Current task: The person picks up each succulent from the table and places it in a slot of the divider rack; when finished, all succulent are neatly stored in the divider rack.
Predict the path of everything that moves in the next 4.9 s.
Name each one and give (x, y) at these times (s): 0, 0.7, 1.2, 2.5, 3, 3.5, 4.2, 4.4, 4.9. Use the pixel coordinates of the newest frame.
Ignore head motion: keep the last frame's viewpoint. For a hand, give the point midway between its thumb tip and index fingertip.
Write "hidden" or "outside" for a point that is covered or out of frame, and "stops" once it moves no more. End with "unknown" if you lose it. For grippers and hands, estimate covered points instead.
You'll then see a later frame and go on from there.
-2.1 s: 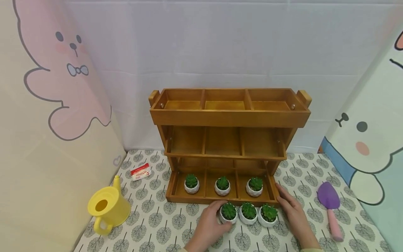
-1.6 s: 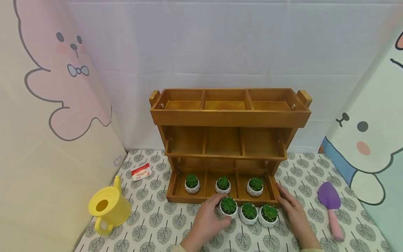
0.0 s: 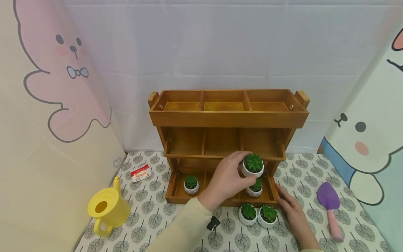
small succulent in white pot: (253, 165) (261, 145) (266, 142) (264, 145) (264, 145) stops
left hand: (253, 165) (263, 147) (265, 143) (262, 145) (262, 145) (262, 145) (260, 148) (258, 151) (256, 160)

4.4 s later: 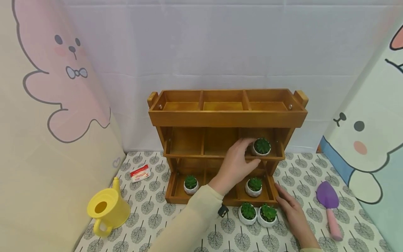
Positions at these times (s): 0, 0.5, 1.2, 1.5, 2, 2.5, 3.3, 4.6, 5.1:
left hand: (257, 151) (256, 160) (250, 182) (246, 192) (243, 203) (242, 208) (244, 214) stops

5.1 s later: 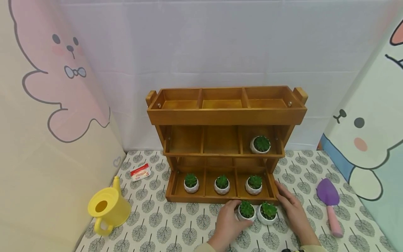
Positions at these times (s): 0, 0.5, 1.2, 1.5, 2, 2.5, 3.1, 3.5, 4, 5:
small succulent in white pot: (246, 212) (245, 213) (243, 212) (243, 209) (242, 202) (238, 184) (230, 158) (226, 146) (226, 141) (223, 141)
left hand: (247, 212) (246, 213) (244, 211) (244, 208) (242, 201) (238, 183) (231, 158) (227, 146) (226, 141) (224, 141)

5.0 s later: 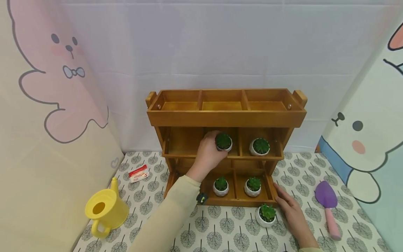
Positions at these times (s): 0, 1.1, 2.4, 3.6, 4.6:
left hand: (223, 143) (222, 145) (216, 154) (240, 201) (259, 214)

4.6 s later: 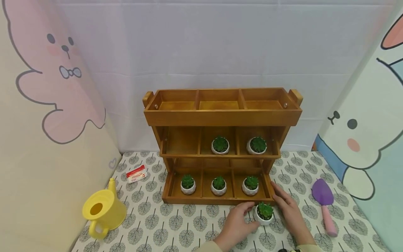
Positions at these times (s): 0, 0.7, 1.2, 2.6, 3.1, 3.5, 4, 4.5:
small succulent in white pot: (264, 213) (266, 215) (269, 216) (253, 214) (238, 208) (224, 201) (208, 188) (198, 171)
left hand: (257, 212) (266, 214) (270, 216) (255, 213) (240, 207) (225, 201) (209, 186) (198, 171)

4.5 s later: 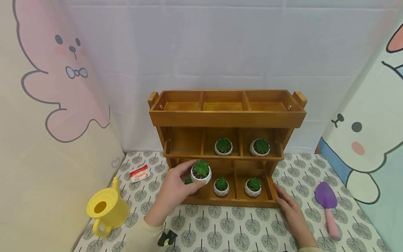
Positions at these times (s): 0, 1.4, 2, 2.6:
small succulent in white pot: (201, 172) (190, 141) stops
left hand: (202, 171) (190, 140) stops

